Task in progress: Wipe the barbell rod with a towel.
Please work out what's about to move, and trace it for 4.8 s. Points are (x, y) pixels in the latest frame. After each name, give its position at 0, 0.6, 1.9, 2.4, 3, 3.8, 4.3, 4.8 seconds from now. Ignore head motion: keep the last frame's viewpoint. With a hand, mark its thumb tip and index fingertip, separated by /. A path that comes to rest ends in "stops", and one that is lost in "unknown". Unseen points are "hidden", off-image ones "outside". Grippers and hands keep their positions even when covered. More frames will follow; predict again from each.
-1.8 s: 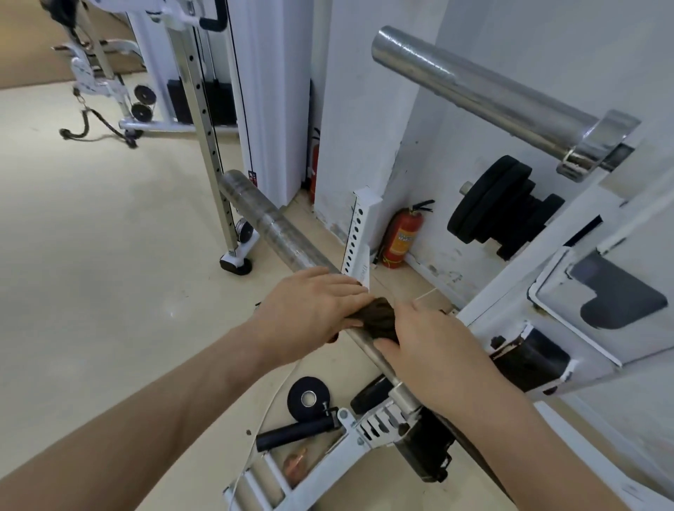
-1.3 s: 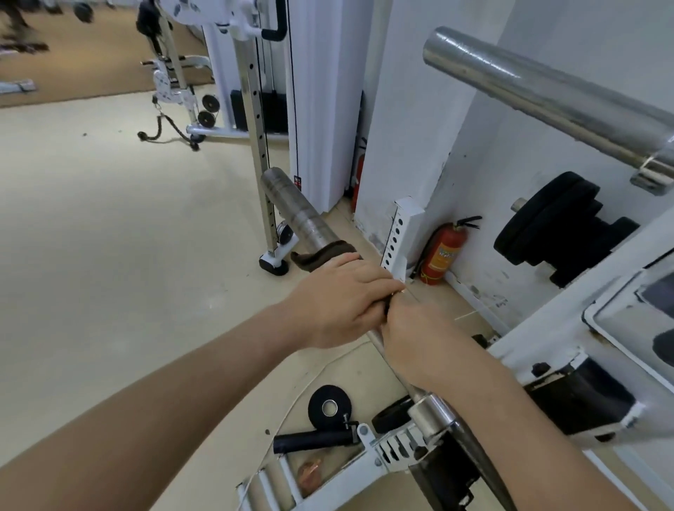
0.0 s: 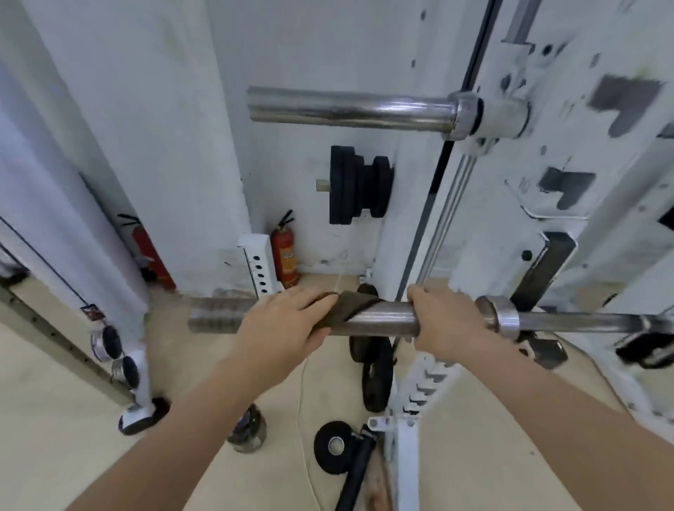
dark olive towel: (345, 309) (268, 315) (227, 323) (247, 311) (273, 313) (412, 312) (474, 350) (479, 400)
thin black cable: hidden (235, 463) (235, 463) (235, 463) (235, 463) (235, 463) (235, 463) (282, 442)
left hand: (327, 326)/(333, 295) (259, 327)/(264, 295) (246, 308)/(252, 322) (216, 331)/(244, 306) (231, 341)/(272, 293) (360, 337)/(411, 297) (459, 338)/(476, 288) (455, 374)/(481, 389)
right hand: (416, 336)/(411, 305) (277, 327)/(292, 298) (246, 314)/(256, 336) (246, 306)/(246, 312) (281, 302)/(283, 310) (419, 314)/(404, 313) outside (265, 462)/(283, 445)

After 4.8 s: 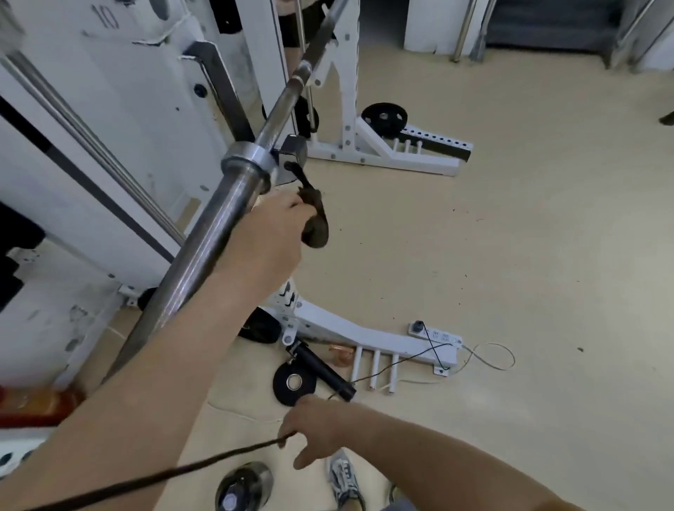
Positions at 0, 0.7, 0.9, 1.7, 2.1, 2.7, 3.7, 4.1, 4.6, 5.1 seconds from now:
dark olive towel: (314, 218) (600, 437) (563, 483) (270, 179) (248, 188) (249, 177) (254, 189) (184, 292) (258, 219) (236, 230)
thin black cable: (282, 438) (655, 437) (547, 434) (306, 428) stops
left hand: (286, 226)/(306, 212) (624, 411)/outside (617, 482)/(639, 478) (256, 157)/(257, 132) (251, 215)/(205, 164) (246, 209)/(212, 155) (239, 204)/(211, 183) (201, 322)/(155, 304) (154, 215)/(175, 186) (171, 195)/(180, 156)
right hand: (296, 461)/(286, 437) outside unknown

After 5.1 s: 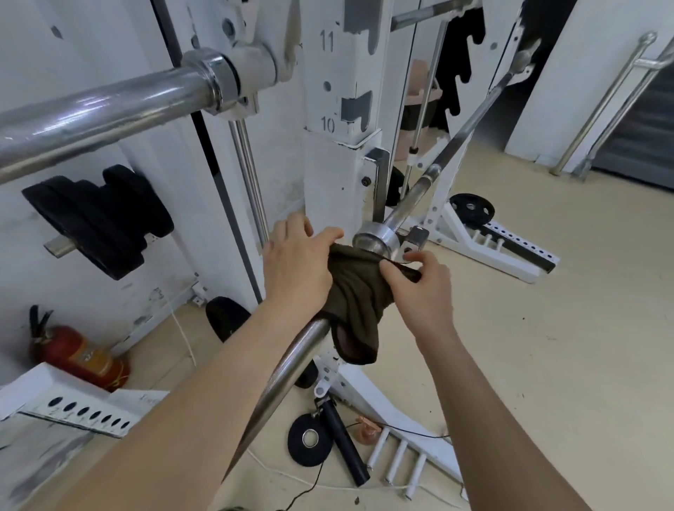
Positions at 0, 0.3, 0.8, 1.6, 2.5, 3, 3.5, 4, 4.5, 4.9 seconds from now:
dark olive towel: (356, 295) (362, 338) (336, 298) (214, 453) (242, 423) (275, 379) (333, 323) (327, 306) (384, 253) (377, 247)
left hand: (318, 252)/(336, 225) (373, 267)/(357, 236) (318, 346)/(314, 275) outside/(211, 498) (245, 475)/(238, 458) (268, 399)/(253, 395) (299, 335)/(293, 304) (321, 329)/(312, 324) (364, 267)/(348, 246) (388, 257)/(363, 256)
right hand: (379, 261)/(393, 261) (380, 279)/(364, 290) (337, 286)/(352, 288) (283, 432)/(276, 424) (279, 373)/(273, 363) (281, 385)/(255, 356) (327, 300)/(319, 292) (322, 308)/(315, 296) (416, 305)/(417, 264) (397, 290)/(385, 277)

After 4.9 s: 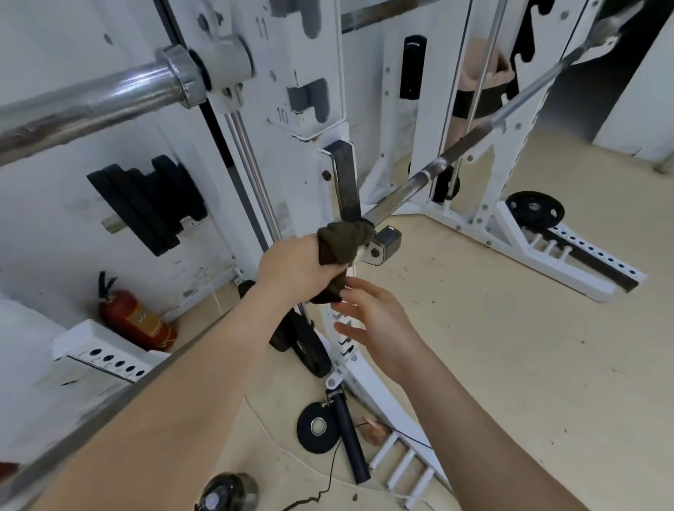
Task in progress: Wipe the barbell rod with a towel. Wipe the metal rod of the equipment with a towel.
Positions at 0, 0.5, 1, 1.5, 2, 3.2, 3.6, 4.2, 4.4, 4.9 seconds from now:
dark olive towel: (339, 245) (337, 267) (346, 258) (669, 369) outside outside outside (623, 15) (618, 26) (625, 16)
left hand: (347, 258)/(327, 254) (315, 278)/(304, 248) (324, 258)/(323, 238) outside/(671, 362) outside outside outside (616, 28)/(603, 25) (616, 36)/(607, 35) (619, 28)/(625, 19)
right hand: (343, 293)/(341, 278) (333, 297)/(337, 279) (357, 297)/(361, 285) outside/(670, 332) outside outside outside (627, 17)/(617, 24) (620, 15)/(617, 23) (621, 14)/(621, 25)

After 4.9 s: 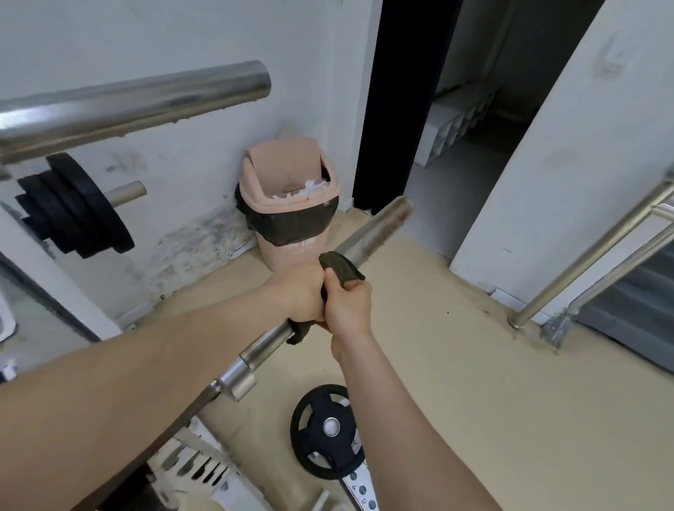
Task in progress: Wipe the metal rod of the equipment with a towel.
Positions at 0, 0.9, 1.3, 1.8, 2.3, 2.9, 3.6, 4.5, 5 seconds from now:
dark olive towel: (333, 274) (391, 214) (313, 280) (384, 212) (364, 231) (348, 242) (293, 301) (287, 307) (293, 300)
left hand: (322, 301)/(317, 299) (390, 256)/(383, 208) (287, 332)/(274, 292) (292, 346)/(289, 324) (290, 347)/(292, 330) (293, 350)/(291, 325) (284, 366)/(251, 303) (131, 282)/(206, 277) (262, 352)/(235, 312)
right hand: (325, 268)/(336, 283) (402, 200)/(392, 209) (300, 271)/(316, 278) (406, 188)/(391, 205) (362, 209)/(366, 220) (340, 230)/(345, 234) (287, 290)/(280, 297) (300, 306)/(280, 308) (307, 283)/(294, 294)

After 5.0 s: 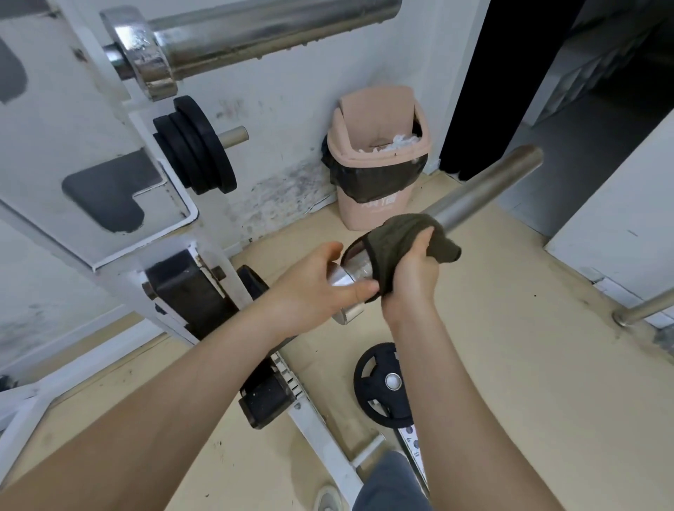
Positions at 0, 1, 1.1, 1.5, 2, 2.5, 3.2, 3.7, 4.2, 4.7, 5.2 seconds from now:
dark olive towel: (398, 242) (433, 214) (400, 244) (349, 239) (446, 195) (519, 159) (519, 159) (379, 258) (396, 247) (390, 221) (463, 182)
left hand: (375, 282)/(345, 243) (366, 313)/(337, 278) (367, 311)/(337, 281) (366, 301)/(353, 289) (394, 288)/(374, 245) (401, 285)/(388, 220) (403, 277)/(389, 227) (354, 211)/(360, 235) (316, 221)/(336, 239) (361, 247)/(358, 259) (373, 304)/(350, 248)
right hand: (418, 225)/(397, 237) (436, 198)/(432, 208) (412, 225)/(414, 231) (353, 249)/(342, 262) (409, 219)/(381, 213) (506, 163)/(516, 149) (532, 153)/(528, 146) (365, 272)/(383, 237) (320, 236)/(322, 257) (383, 228)/(370, 214) (477, 183)/(484, 196)

